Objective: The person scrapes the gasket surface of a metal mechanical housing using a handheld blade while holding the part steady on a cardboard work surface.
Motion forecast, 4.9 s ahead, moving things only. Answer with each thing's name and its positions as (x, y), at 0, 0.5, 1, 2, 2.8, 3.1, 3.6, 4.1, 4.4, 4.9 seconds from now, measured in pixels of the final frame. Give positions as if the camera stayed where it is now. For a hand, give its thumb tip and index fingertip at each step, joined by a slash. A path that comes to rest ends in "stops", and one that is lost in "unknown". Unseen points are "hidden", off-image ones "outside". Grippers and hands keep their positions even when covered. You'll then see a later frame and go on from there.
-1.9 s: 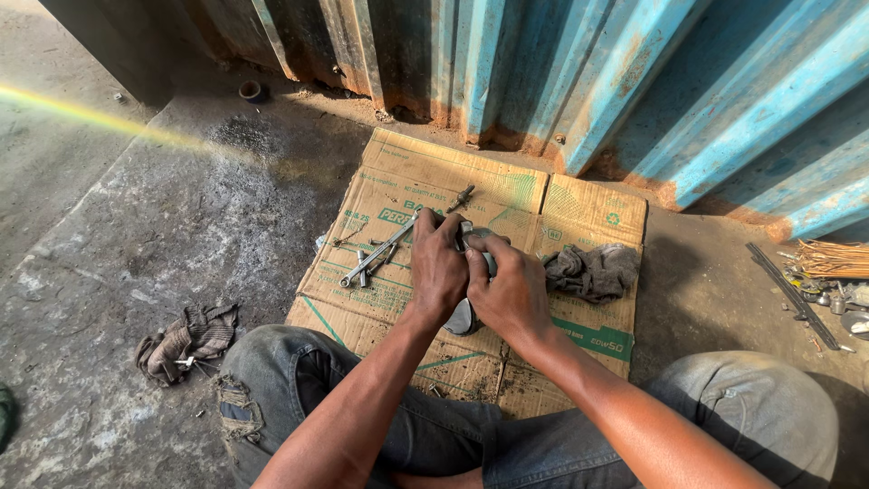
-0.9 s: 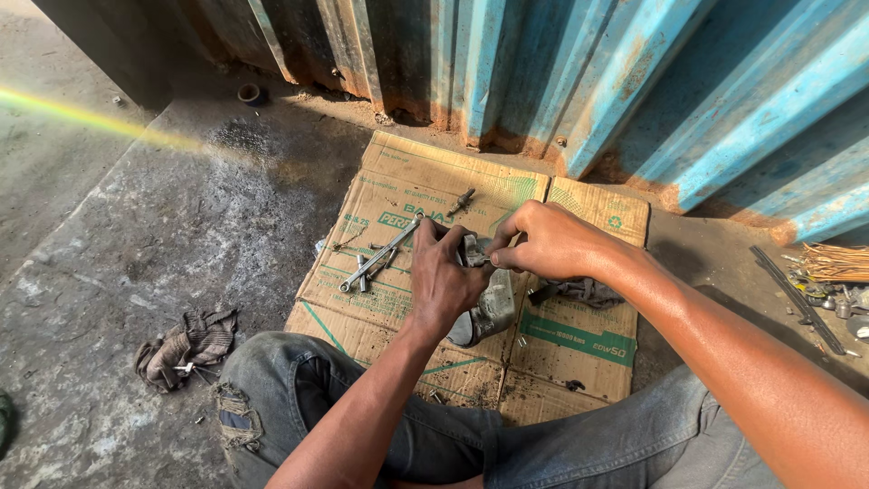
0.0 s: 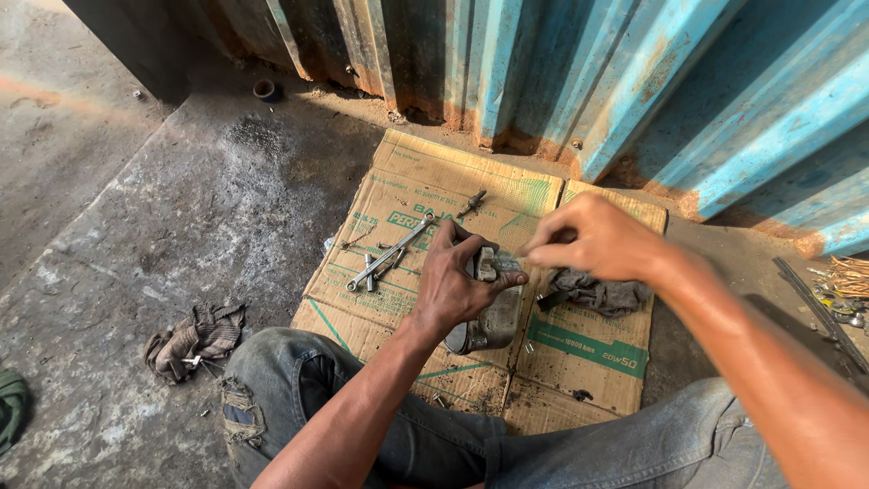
grey metal engine cover: (486, 300) (488, 299) (487, 300) (487, 297) (490, 294) (484, 303) (482, 291) (468, 291) stops
flat metal scraper blade: (546, 244) (518, 256) (548, 238) (550, 238) (512, 243) (552, 231) (551, 229) (552, 229) (540, 251) (533, 257)
left hand: (526, 286)/(490, 254) (517, 280)/(488, 249) (523, 285)/(488, 254) (517, 281)/(484, 250) (510, 263)/(488, 236) (518, 298)/(483, 240) (491, 336)/(471, 244) (518, 333)/(481, 251) (518, 324)/(482, 249) (513, 320)/(483, 254)
right hand: (522, 270)/(520, 262) (513, 268)/(511, 257) (525, 263)/(520, 252) (536, 256)/(533, 253) (491, 264)/(490, 257) (537, 244)/(537, 225) (540, 241)/(545, 218) (583, 172)/(553, 209) (564, 198)/(557, 233) (562, 200)/(547, 237)

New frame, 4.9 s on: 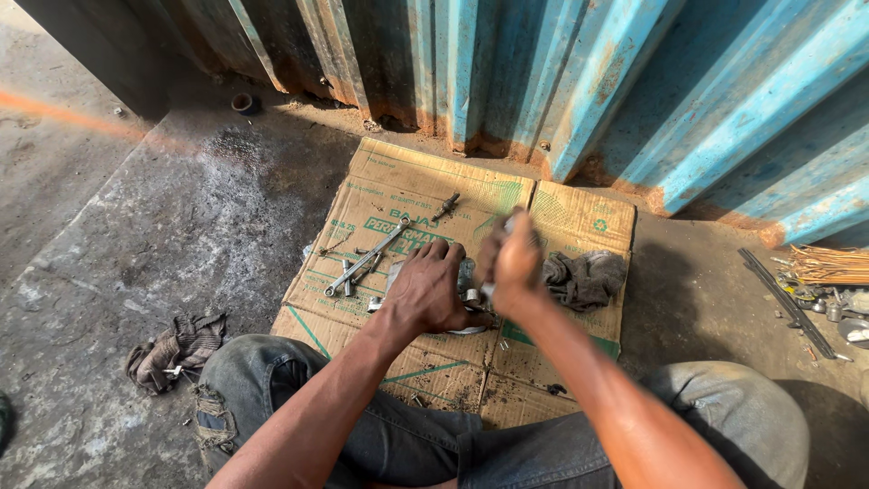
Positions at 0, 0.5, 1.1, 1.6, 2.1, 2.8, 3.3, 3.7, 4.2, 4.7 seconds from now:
flat metal scraper blade: (500, 258) (512, 245) (508, 256) (500, 269) (503, 268) (507, 266) (511, 262) (514, 258) (517, 253) (507, 284)
right hand: (524, 202)/(512, 238) (545, 187)/(522, 230) (531, 191)/(514, 235) (524, 194)/(508, 235) (514, 209)/(495, 249) (540, 199)/(521, 241) (520, 207)/(504, 248) (517, 212)/(502, 256) (551, 193)/(526, 234) (541, 209)/(523, 249)

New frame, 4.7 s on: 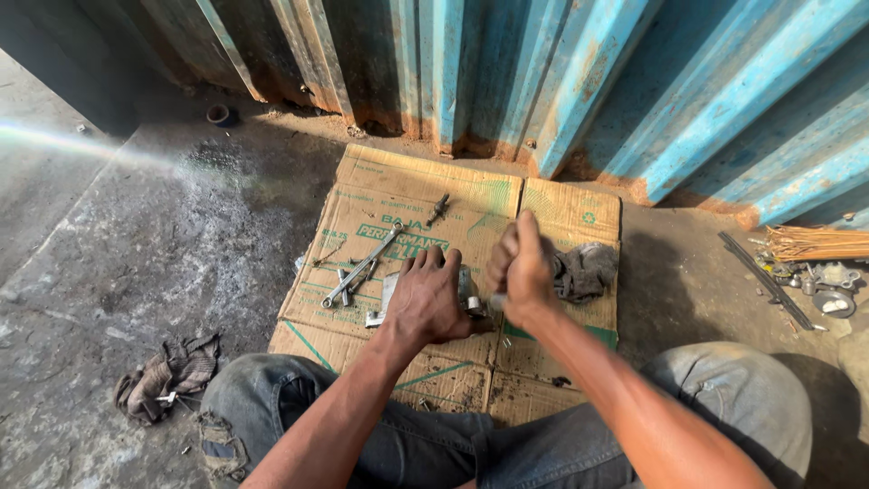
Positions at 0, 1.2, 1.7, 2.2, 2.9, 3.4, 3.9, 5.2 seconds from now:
grey metal engine cover: (434, 300) (432, 297) (431, 298) (430, 300) (431, 298) (433, 297) (434, 296) (435, 346)
flat metal scraper blade: (505, 277) (514, 264) (505, 256) hidden hidden (515, 245) (500, 270) (496, 241)
left hand: (490, 326)/(449, 254) (487, 324)/(446, 253) (484, 325)/(446, 257) (481, 325)/(448, 257) (485, 324)/(446, 256) (490, 320)/(445, 259) (490, 323)/(443, 254) (468, 329)/(449, 293)
right hand: (533, 201)/(519, 242) (532, 212)/(525, 246) (540, 188)/(517, 228) (514, 205)/(499, 249) (517, 204)/(500, 245) (544, 184)/(530, 224) (526, 196)/(511, 239) (523, 166)/(511, 208)

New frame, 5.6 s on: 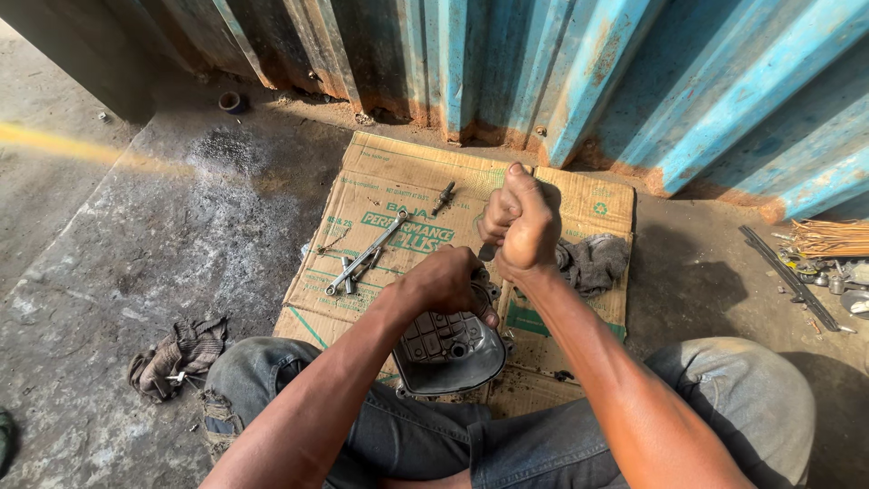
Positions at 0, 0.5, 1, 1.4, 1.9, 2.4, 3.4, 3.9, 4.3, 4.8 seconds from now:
flat metal scraper blade: (496, 239) (501, 246) (492, 252) (506, 238) (496, 255) (494, 257) (508, 240) (502, 248) (508, 236) (505, 243)
right hand: (512, 182)/(511, 226) (518, 182)/(525, 226) (509, 186)/(514, 224) (528, 181)/(533, 219) (501, 189)/(509, 227) (507, 192)/(516, 228) (533, 188)/(537, 226) (519, 190)/(526, 228) (521, 195)/(517, 230) (518, 198)/(516, 236)

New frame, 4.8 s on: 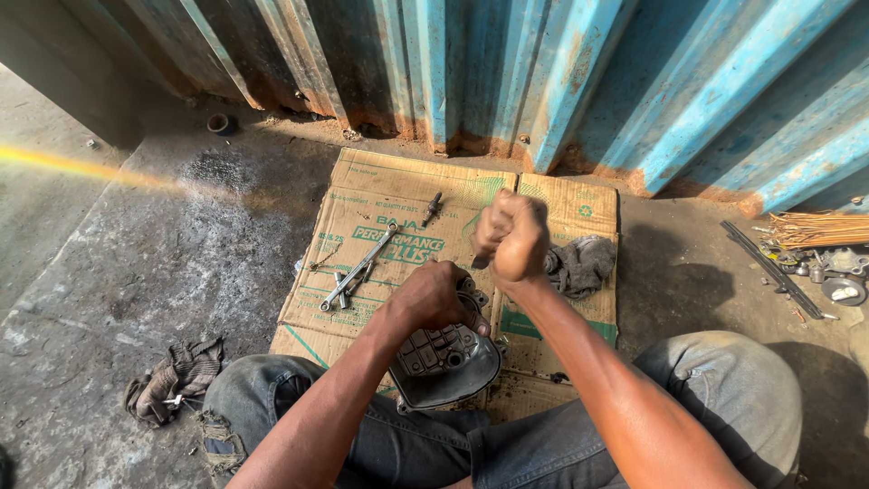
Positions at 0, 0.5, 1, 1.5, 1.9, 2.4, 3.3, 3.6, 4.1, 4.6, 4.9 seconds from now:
grey metal engine cover: (444, 349) (460, 267) (445, 270) (450, 272) (455, 270) (447, 271) (451, 270) (451, 271) (463, 280) (451, 281) (469, 296)
flat metal scraper blade: (489, 250) (534, 233) (513, 245) (507, 256) (499, 262) (493, 264) (494, 259) (494, 261) (510, 238) (471, 276) (467, 261)
left hand: (483, 336)/(459, 301) (469, 306)/(463, 245) (444, 307)/(437, 235) (475, 298)/(449, 245) (477, 300)/(452, 244) (470, 295)/(438, 246) (474, 296)/(444, 242) (473, 296)/(442, 240) (472, 321)/(447, 243) (406, 297)/(446, 218) (427, 293)/(459, 258)
right hand: (499, 206)/(500, 242) (566, 162)/(554, 201) (543, 188)/(538, 212) (543, 205)/(542, 224) (537, 205)/(535, 230) (528, 208)/(524, 239) (531, 212)/(528, 239) (523, 216)/(521, 242) (544, 162)/(534, 208) (479, 213)/(486, 247) (492, 196)/(491, 229)

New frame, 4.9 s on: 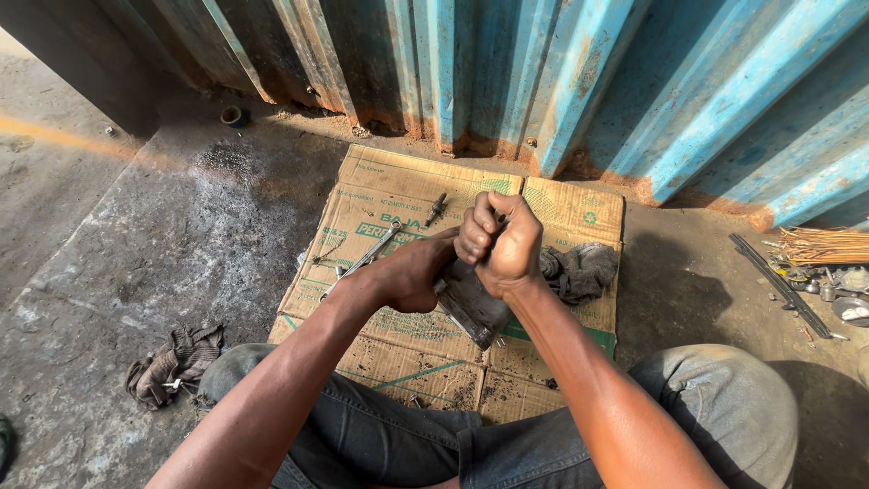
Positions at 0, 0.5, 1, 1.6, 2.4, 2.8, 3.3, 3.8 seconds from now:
flat metal scraper blade: (468, 261) (467, 271) (471, 289) (475, 282) (488, 273) (484, 286) (503, 262) (500, 270)
left hand: (428, 291)/(462, 258) (433, 286)/(472, 247) (435, 288)/(471, 249) (428, 286)/(470, 235) (441, 295)/(468, 242) (439, 292)/(467, 240) (440, 296)/(471, 244) (449, 301)/(469, 243)
right hand: (496, 196)/(493, 229) (494, 217)/(497, 248) (472, 229)/(487, 260) (470, 224)/(490, 256) (493, 199)/(505, 233) (489, 210)/(502, 244) (508, 210)/(517, 240) (512, 202)/(521, 234)

